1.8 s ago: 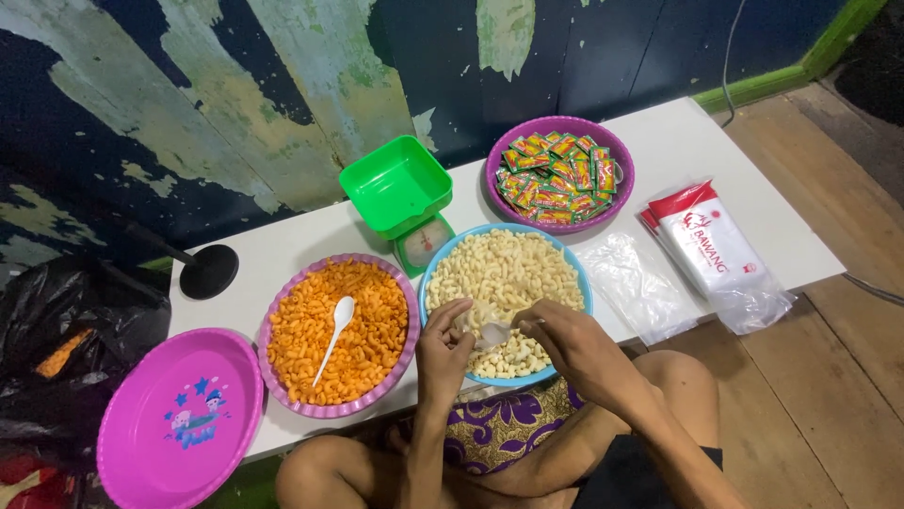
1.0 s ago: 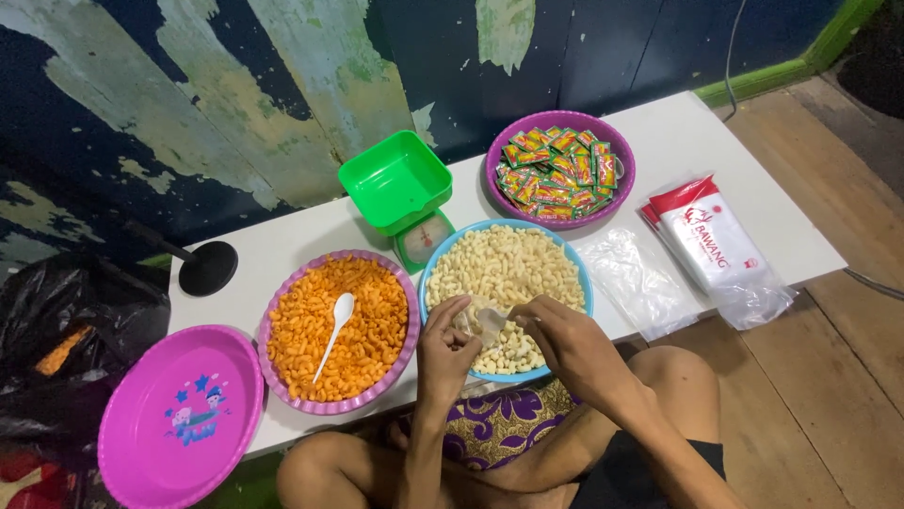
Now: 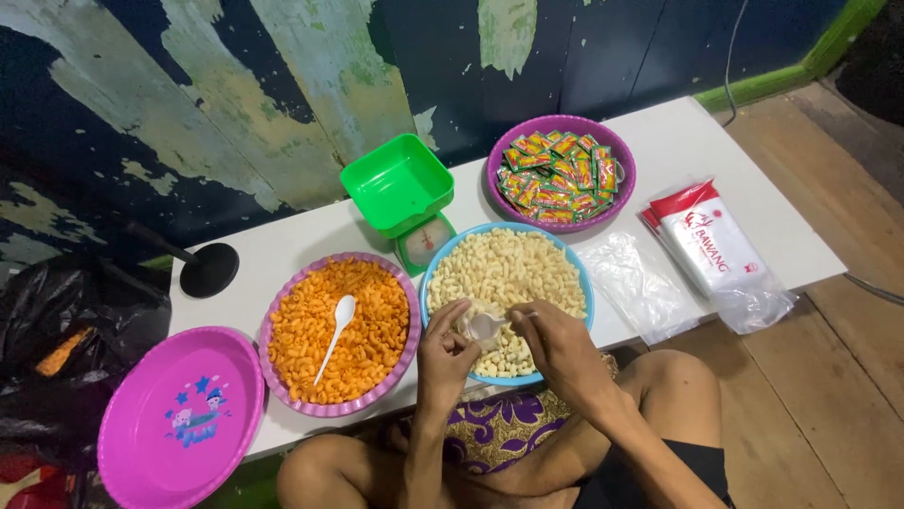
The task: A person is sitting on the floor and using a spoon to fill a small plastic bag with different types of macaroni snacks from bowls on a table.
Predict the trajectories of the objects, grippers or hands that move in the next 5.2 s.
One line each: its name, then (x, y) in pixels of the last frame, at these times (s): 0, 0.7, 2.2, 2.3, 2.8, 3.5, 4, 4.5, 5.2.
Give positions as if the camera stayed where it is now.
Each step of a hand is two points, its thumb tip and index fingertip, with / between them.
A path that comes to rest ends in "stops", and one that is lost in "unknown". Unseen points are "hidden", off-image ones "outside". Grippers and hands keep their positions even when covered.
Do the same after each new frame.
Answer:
white plastic spoon: (501, 321) (503, 316) (499, 323) (502, 324) (498, 323) (502, 319) (502, 324) (560, 304) (580, 330)
left hand: (475, 350)/(469, 300) (473, 350)/(470, 302) (478, 347)/(466, 302) (475, 348)/(466, 300) (475, 342)/(464, 301) (471, 346)/(468, 303) (465, 340)/(466, 302) (460, 329)/(459, 308) (458, 309)/(462, 306)
right hand: (515, 314)/(507, 316) (517, 311)/(507, 313) (516, 342)/(508, 325) (522, 336)/(516, 324) (511, 330)/(503, 324) (520, 328)/(509, 319) (526, 336)/(508, 326) (607, 292)/(583, 305) (482, 327)/(506, 330)

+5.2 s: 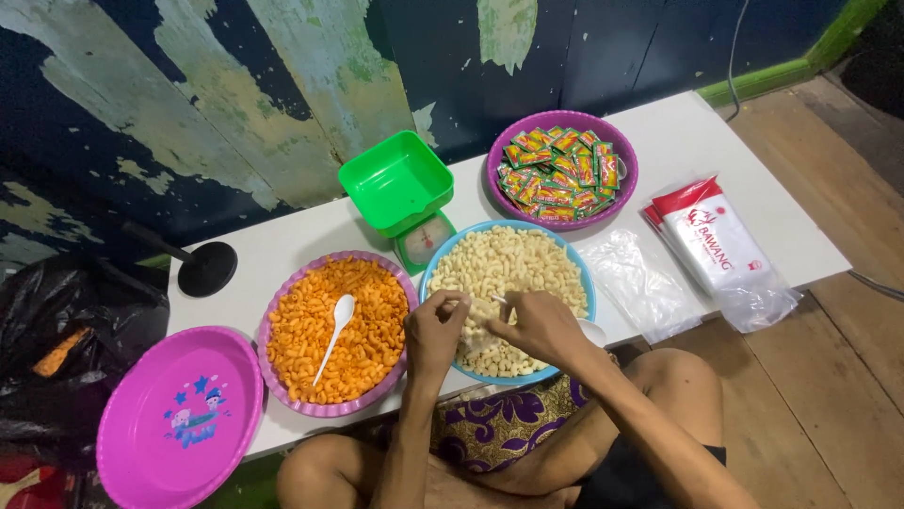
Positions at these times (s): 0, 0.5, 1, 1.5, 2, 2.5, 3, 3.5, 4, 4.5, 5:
white plastic spoon: (585, 328) (519, 297) (532, 283) (590, 314) (568, 341) (556, 328) (554, 322) (572, 292) (519, 294) stops
left hand: (462, 305)/(466, 303) (473, 308)/(474, 311) (470, 315)/(470, 325) (479, 317)/(476, 336) (463, 305)/(471, 331) (454, 303)/(462, 329) (454, 303)/(463, 325) (466, 307)/(475, 326) stops
right hand: (486, 323)/(510, 327) (504, 309)/(514, 311) (511, 288)/(515, 297) (599, 290)/(593, 308) (580, 319)/(585, 348) (560, 316)/(554, 353) (586, 308)/(567, 325) (620, 274)/(599, 286) (537, 286)/(526, 290) (545, 288)/(532, 300) (532, 291)/(522, 294)

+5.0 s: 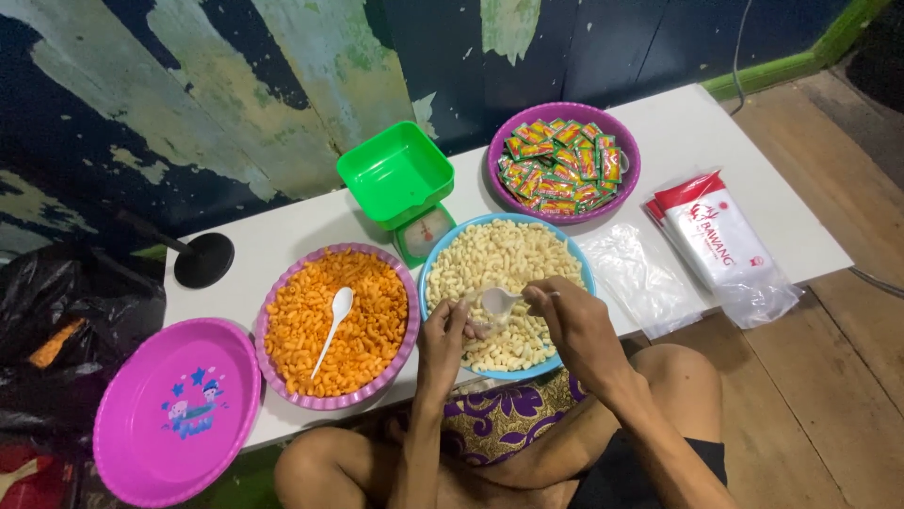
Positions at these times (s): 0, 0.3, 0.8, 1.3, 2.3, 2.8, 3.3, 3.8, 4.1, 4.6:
white plastic spoon: (518, 297) (513, 302) (508, 315) (527, 305) (505, 299) (581, 296) (565, 302) (563, 288) (549, 280) (519, 281)
small clear plastic bag: (484, 314) (487, 312) (484, 312) (492, 311) (476, 307) (474, 309) (481, 304) (487, 297) (489, 295) (482, 301)
left hand: (463, 302)/(473, 327) (465, 301)/(473, 327) (468, 298)/(470, 325) (467, 299)/(468, 323) (463, 304)/(464, 318) (455, 317)/(458, 325) (460, 303)/(462, 318) (467, 304)/(469, 293) (473, 302)/(473, 309) (464, 300)/(467, 306)
right hand: (533, 287)/(523, 290) (528, 296)/(520, 296) (527, 310)/(513, 305) (546, 308)/(532, 301) (517, 302)/(514, 301) (591, 296)/(588, 294) (590, 295)/(568, 304) (611, 282)/(586, 288) (589, 274)/(566, 277) (539, 285)/(529, 284)

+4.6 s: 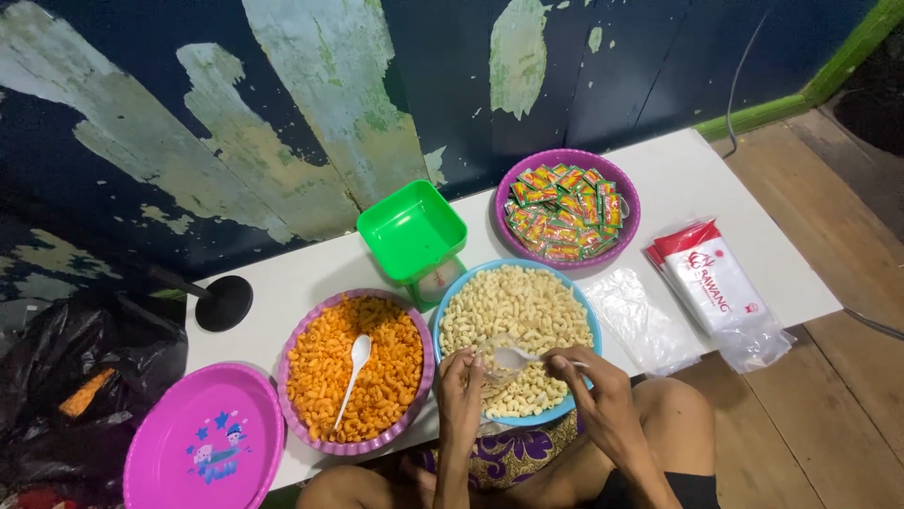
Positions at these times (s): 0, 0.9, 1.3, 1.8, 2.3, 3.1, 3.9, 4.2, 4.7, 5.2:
white plastic spoon: (535, 359) (532, 360) (528, 364) (524, 363) (522, 368) (532, 356) (593, 351) (577, 360) (572, 352) (562, 345)
right hand: (554, 364)/(545, 361) (546, 365)/(542, 361) (541, 365)/(537, 364) (535, 370)/(532, 364) (546, 390)/(532, 377) (552, 375)/(543, 365) (609, 356)/(596, 348) (586, 358)/(571, 360) (611, 351)/(590, 351) (602, 342)/(580, 342)

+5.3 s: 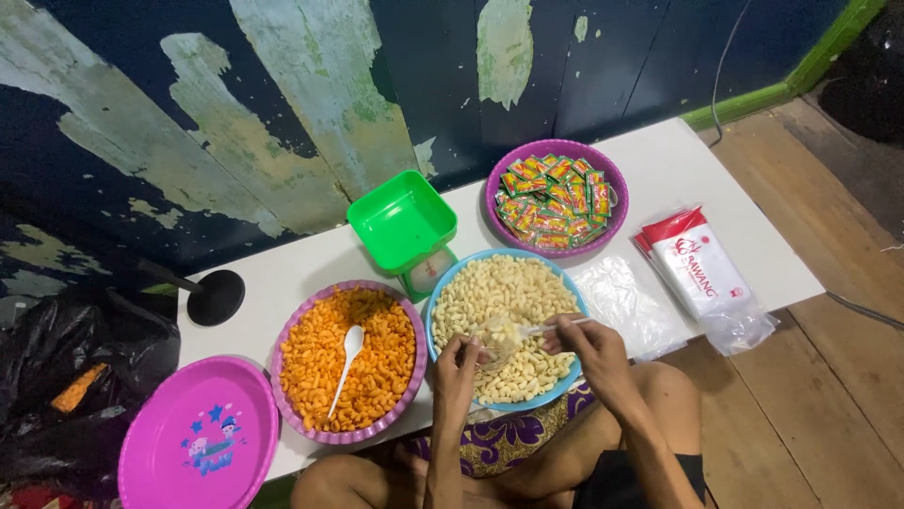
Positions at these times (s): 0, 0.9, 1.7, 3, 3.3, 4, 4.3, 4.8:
white plastic spoon: (538, 329) (517, 338) (515, 352) (512, 344) (521, 333) (523, 341) stops
right hand: (564, 324)/(548, 327) (542, 362)/(526, 345) (534, 358)/(525, 355) (531, 363)/(519, 354) (539, 358)/(530, 345) (539, 351)/(530, 344) (536, 353)/(525, 349) (536, 346)/(527, 339)

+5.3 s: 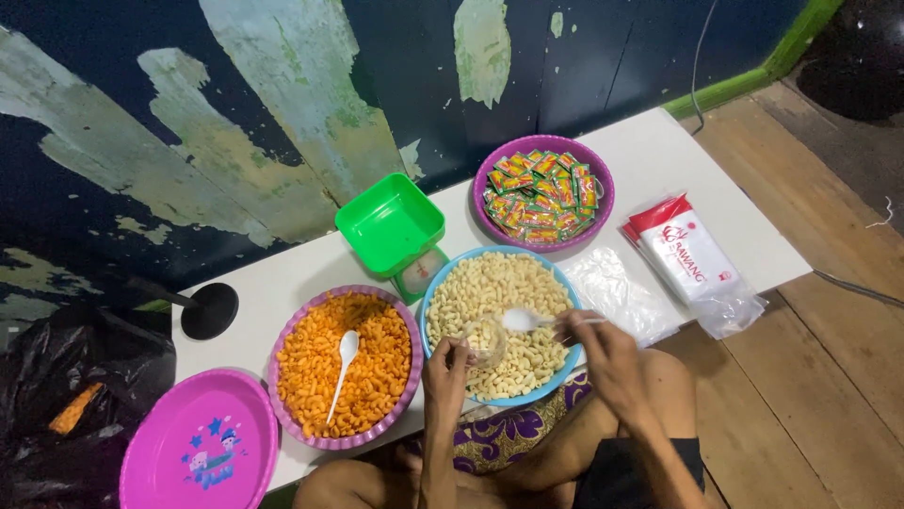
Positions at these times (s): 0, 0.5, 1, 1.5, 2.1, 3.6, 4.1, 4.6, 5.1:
white plastic spoon: (545, 321) (562, 330) (559, 330) (530, 331) (505, 338) (505, 340) (510, 339) (502, 349) (510, 333)
left hand: (465, 347)/(469, 350) (466, 347)/(473, 351) (465, 348)/(470, 352) (470, 347)/(473, 353) (470, 346)/(476, 355) (465, 346)/(472, 349) (462, 349)/(466, 332) stops
right hand: (574, 324)/(559, 323) (569, 330)/(558, 333) (590, 329)/(573, 327) (559, 325)/(540, 326) (530, 360)/(514, 343) (518, 349)/(512, 346) (528, 350)/(521, 344) (523, 357)/(513, 353) (535, 353)/(524, 342)

